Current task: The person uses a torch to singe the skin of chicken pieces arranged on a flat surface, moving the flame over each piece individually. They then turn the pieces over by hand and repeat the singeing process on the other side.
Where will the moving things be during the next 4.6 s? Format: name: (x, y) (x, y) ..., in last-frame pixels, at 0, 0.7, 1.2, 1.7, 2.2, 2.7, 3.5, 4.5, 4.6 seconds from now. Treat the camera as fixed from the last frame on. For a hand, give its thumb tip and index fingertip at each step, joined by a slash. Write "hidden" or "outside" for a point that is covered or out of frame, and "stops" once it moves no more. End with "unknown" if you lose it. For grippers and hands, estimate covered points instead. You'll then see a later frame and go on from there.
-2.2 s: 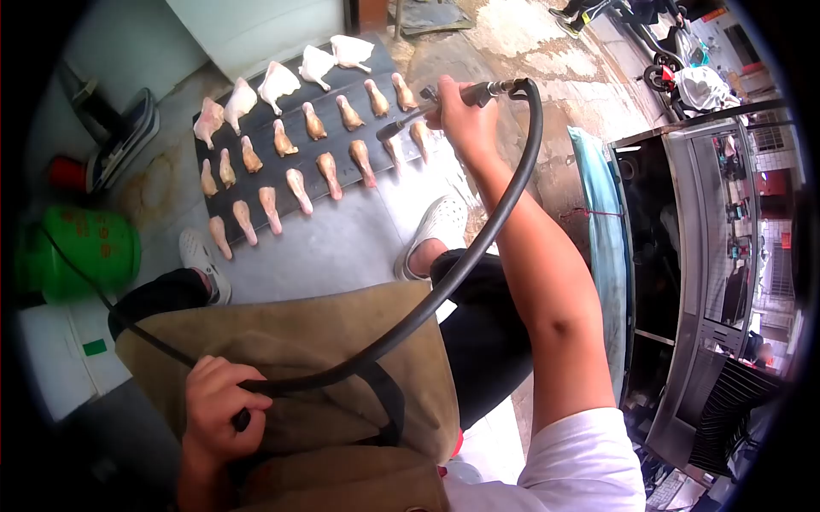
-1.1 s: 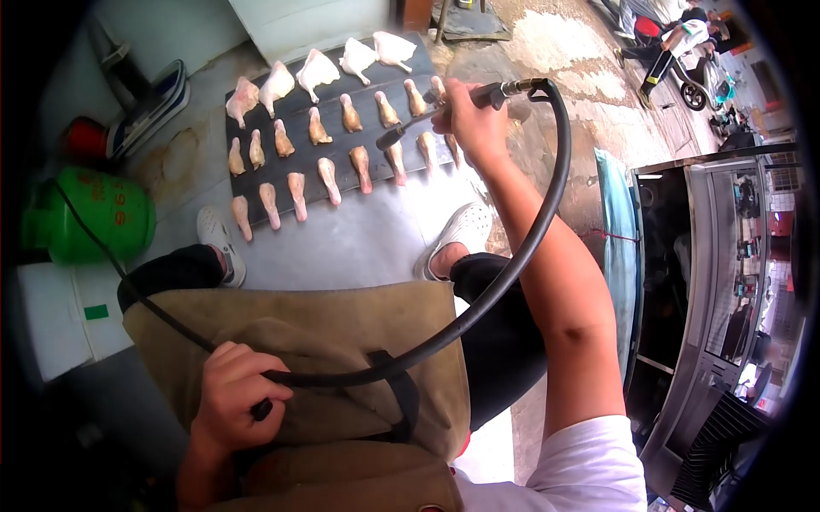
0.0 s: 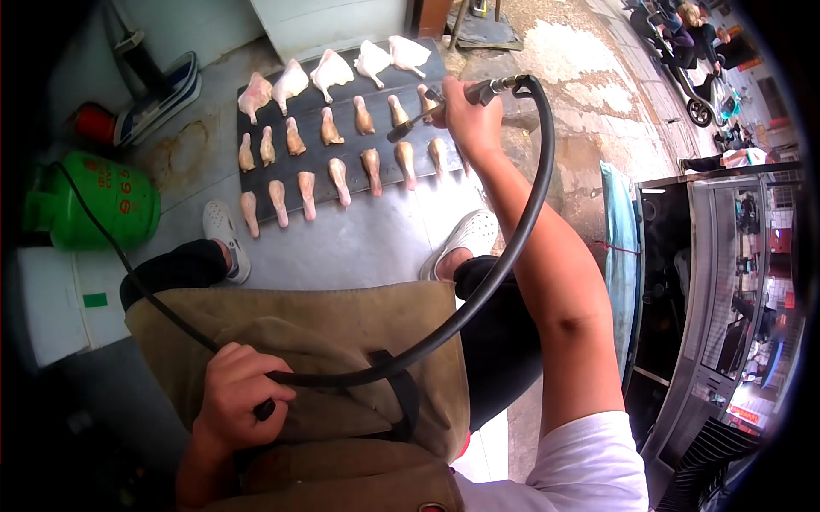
gas torch: (469, 95) (469, 110) (459, 119) (426, 125) (407, 109) (407, 111) (413, 125) (406, 131) (394, 131)
black gas hose: (333, 380) (333, 382) (317, 395) (306, 406) (299, 400) (300, 403) (303, 407) (297, 407) (293, 407)
left hand: (274, 392)/(282, 398) (274, 392)/(281, 398) (262, 402)/(266, 407) (252, 410)/(254, 414) (248, 406)/(249, 410) unknown
right hand: (444, 82)/(444, 102) (444, 95)/(443, 119) (434, 97)/(434, 123) (403, 108)/(400, 132) (382, 93)/(384, 112) (383, 95)/(384, 112) (385, 106)/(391, 123) (381, 123)/(382, 129) (369, 125)/(370, 130)

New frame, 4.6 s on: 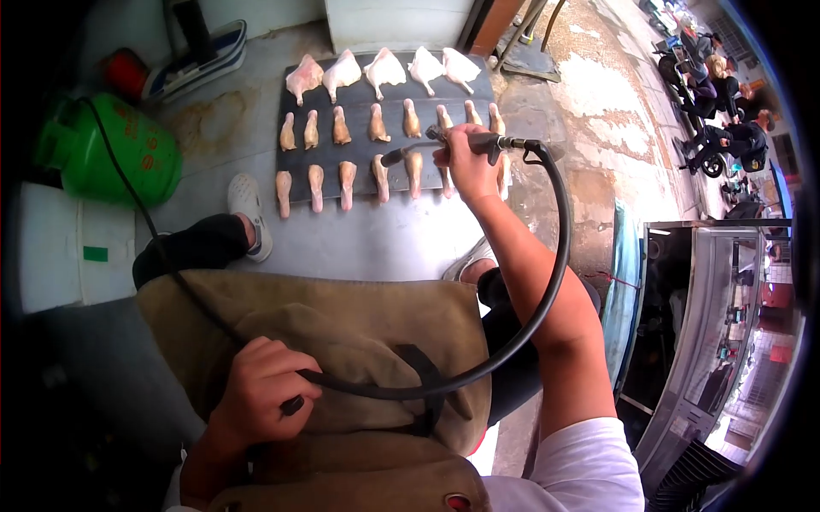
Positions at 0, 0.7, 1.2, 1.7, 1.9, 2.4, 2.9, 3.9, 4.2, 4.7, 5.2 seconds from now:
gas torch: (473, 142) (443, 133) (445, 131) (442, 137) (442, 137) (442, 144) (428, 136) (393, 133) (382, 132) (388, 133) (386, 140)
black gas hose: (359, 389) (348, 388) (349, 391) (350, 392) (351, 394) (350, 394) (346, 398) (339, 401) (337, 402) (326, 396) (323, 396)
right hand: (452, 131)/(449, 136) (420, 124)/(418, 128) (422, 124)/(420, 126) (418, 130)/(417, 134) (418, 131)/(417, 134) (418, 138)/(417, 141) (401, 129)/(403, 133) unknown

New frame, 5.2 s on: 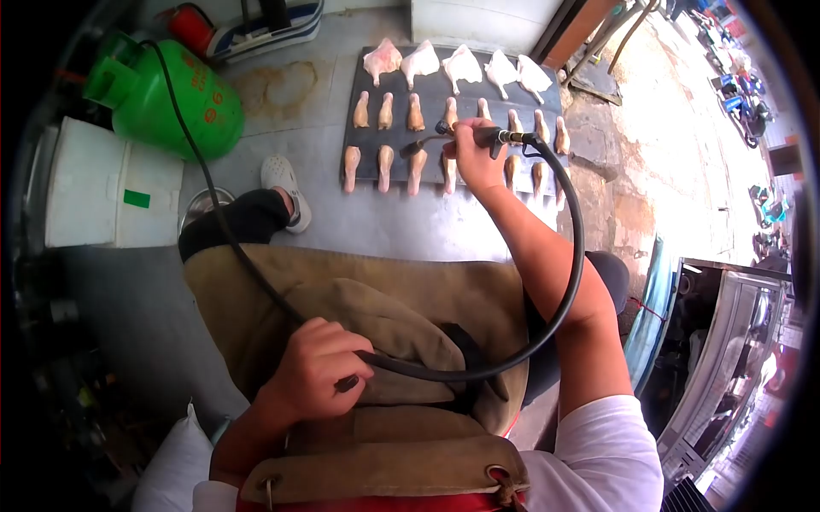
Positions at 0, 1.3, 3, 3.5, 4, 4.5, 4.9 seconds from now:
gas torch: (480, 136) (476, 130) (441, 120) (438, 127) (440, 133) stops
right hand: (460, 127)/(457, 130) (456, 120)/(453, 123) (417, 112)/(415, 117) (415, 119)/(412, 122) (417, 126)/(414, 129) stops

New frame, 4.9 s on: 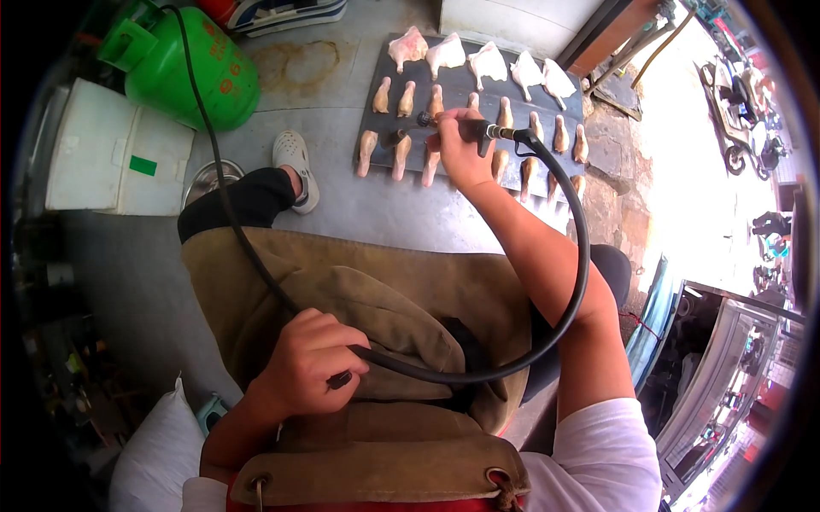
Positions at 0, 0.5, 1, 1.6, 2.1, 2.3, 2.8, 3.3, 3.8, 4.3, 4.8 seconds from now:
gas torch: (468, 128) (471, 132) (477, 133) (357, 66) (338, 72) (333, 73) (330, 73) (331, 72) (333, 70) (344, 65) (356, 62)
black gas hose: (395, 366) (388, 367) (319, 286) (331, 182) (332, 187) (329, 187) (324, 182) (327, 185) (327, 185) (331, 188) (337, 190)
left hand: (351, 365)/(352, 371) (354, 373)/(350, 377) (352, 356)/(353, 357) (421, 238)/(417, 244) (442, 214)/(439, 221) (430, 213)/(434, 215) (428, 199)/(423, 202) (439, 201)/(430, 208) (434, 207)/(427, 213) (428, 225)/(432, 226) (421, 234)/(421, 238)
right hand: (444, 118)/(443, 120) (447, 121)/(444, 120) (453, 118)/(456, 105) (356, 71)/(341, 61) (342, 70)/(330, 65) (337, 69)/(326, 65) (336, 69)/(322, 64) (336, 68)/(323, 62) (338, 66)/(324, 59) (345, 64)/(333, 54) (354, 61)/(347, 51)

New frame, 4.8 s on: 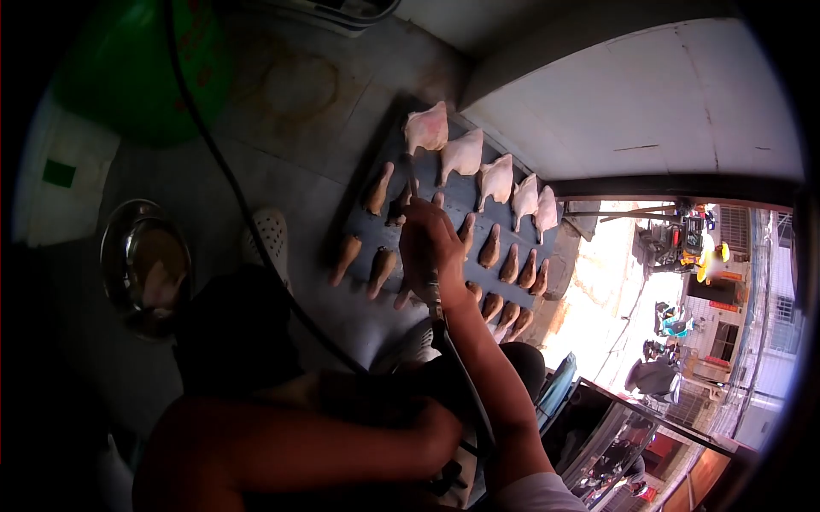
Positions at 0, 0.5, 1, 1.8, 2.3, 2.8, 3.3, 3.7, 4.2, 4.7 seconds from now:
gas torch: (423, 239) (510, 234) (511, 230) (503, 230) (402, 241) (383, 233) (383, 236) (380, 233) (381, 241) (457, 248)
black gas hose: (331, 346) (348, 343) (349, 346) (348, 345) hidden hidden hidden hidden hidden (352, 343)
left hand: (439, 439)/(432, 432) (420, 442)/(420, 429) stops
right hand: (416, 227)/(415, 212) (517, 225)/(513, 213) (516, 215)/(510, 206) (505, 215)/(501, 204) (400, 235)/(394, 222) (385, 221)/(372, 200) (385, 230)/(373, 210) (382, 228)/(371, 210) (384, 234)/(373, 216) (443, 227)/(446, 221)

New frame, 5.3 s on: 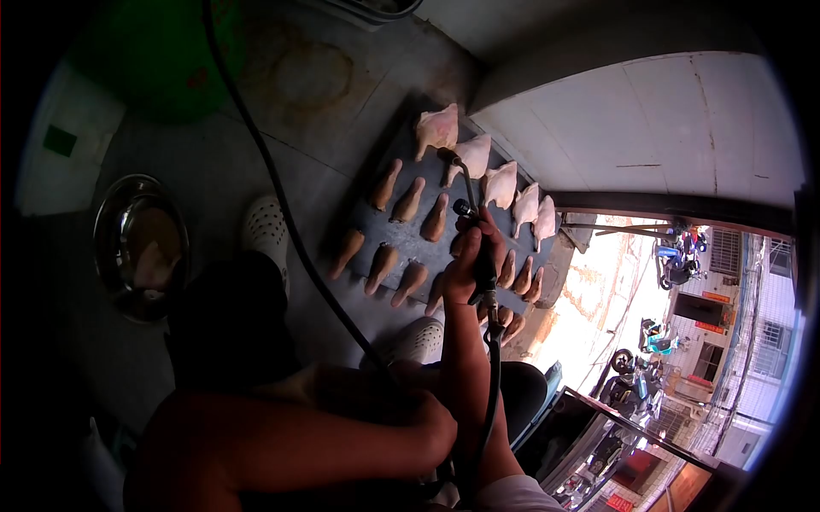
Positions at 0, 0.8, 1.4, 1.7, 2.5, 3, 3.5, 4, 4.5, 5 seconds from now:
gas torch: (480, 244) (506, 236) (508, 232) (512, 229) (521, 216) (518, 218) (573, 238) (617, 287) (621, 293) (623, 306)
black gas hose: (359, 338) (360, 341) (360, 341) (359, 340) (358, 342) (359, 340) (403, 283) (466, 327) (467, 348) (455, 370)
left hand: (428, 439)/(423, 430) (430, 438)/(425, 429) (430, 437)/(426, 427) (431, 434)/(424, 426) (429, 433)/(424, 422) (421, 441)/(424, 423) (420, 465)/(417, 451) (342, 500)/(341, 494) (226, 484)/(224, 475) (274, 449)/(274, 438)
right hand: (474, 233)/(482, 221) (501, 223)/(503, 215) (504, 217)/(509, 206) (509, 213)/(514, 200) (516, 202)/(518, 191) (505, 205)/(498, 199) (577, 224)/(575, 213) (625, 277)/(621, 261) (633, 283)/(628, 268) (635, 298)/(631, 283)

